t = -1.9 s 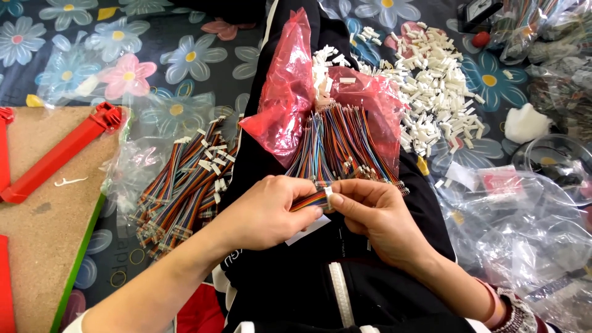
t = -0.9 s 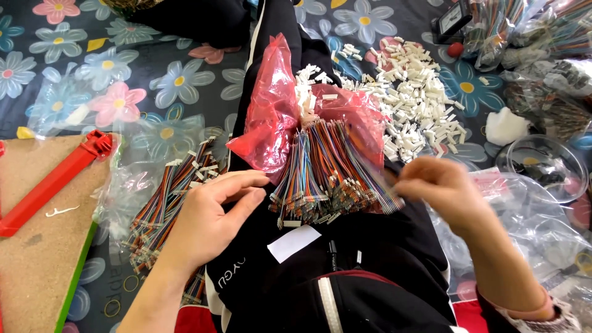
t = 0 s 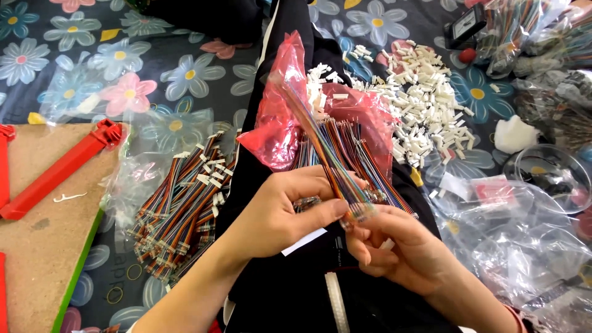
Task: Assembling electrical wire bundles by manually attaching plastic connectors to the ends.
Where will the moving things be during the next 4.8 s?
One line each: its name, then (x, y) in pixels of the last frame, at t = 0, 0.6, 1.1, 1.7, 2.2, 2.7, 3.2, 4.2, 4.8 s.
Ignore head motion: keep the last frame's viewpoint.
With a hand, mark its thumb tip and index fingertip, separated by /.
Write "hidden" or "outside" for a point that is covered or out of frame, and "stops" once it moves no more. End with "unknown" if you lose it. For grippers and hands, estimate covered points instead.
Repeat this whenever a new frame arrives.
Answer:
multicolored ribbon wire bundle: (324, 153) (335, 166) (320, 169) (315, 168) (304, 183) (304, 228) (305, 235) (274, 251) (274, 252)
small white plastic connector: (388, 244) hidden hidden hidden hidden hidden hidden (330, 226) (330, 225)
left hand: (346, 204)/(356, 208) (353, 213)/(369, 194) (342, 195)/(348, 188) (326, 181)/(340, 182) (283, 135)/(302, 128) (340, 203)/(346, 208) (346, 195)/(351, 199) (321, 238)/(328, 244) (320, 239)/(331, 240)
right hand: (355, 216)/(349, 230) (345, 214)/(347, 238) (337, 223)/(351, 243) (335, 227)/(347, 243) (327, 239)/(330, 251) (352, 174)/(327, 175) (345, 174)/(339, 177) (335, 220)/(315, 220) (334, 228)/(322, 222)

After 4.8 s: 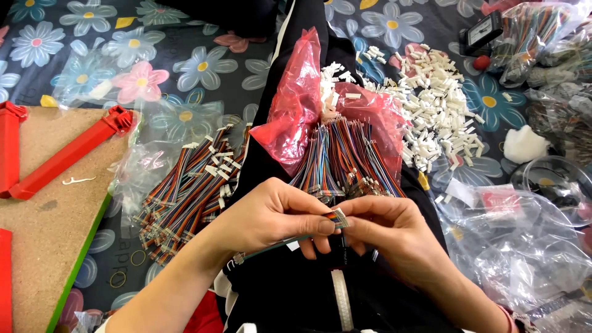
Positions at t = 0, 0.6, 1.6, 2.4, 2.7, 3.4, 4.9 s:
left hand: (332, 230)/(343, 232) (325, 238)/(325, 247) stops

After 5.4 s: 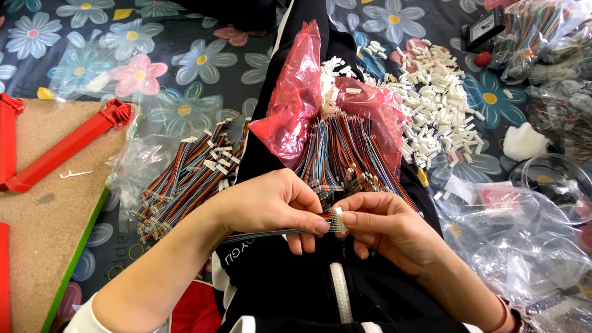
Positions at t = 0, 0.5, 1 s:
multicolored ribbon wire bundle: (279, 232) (285, 231) (320, 210)

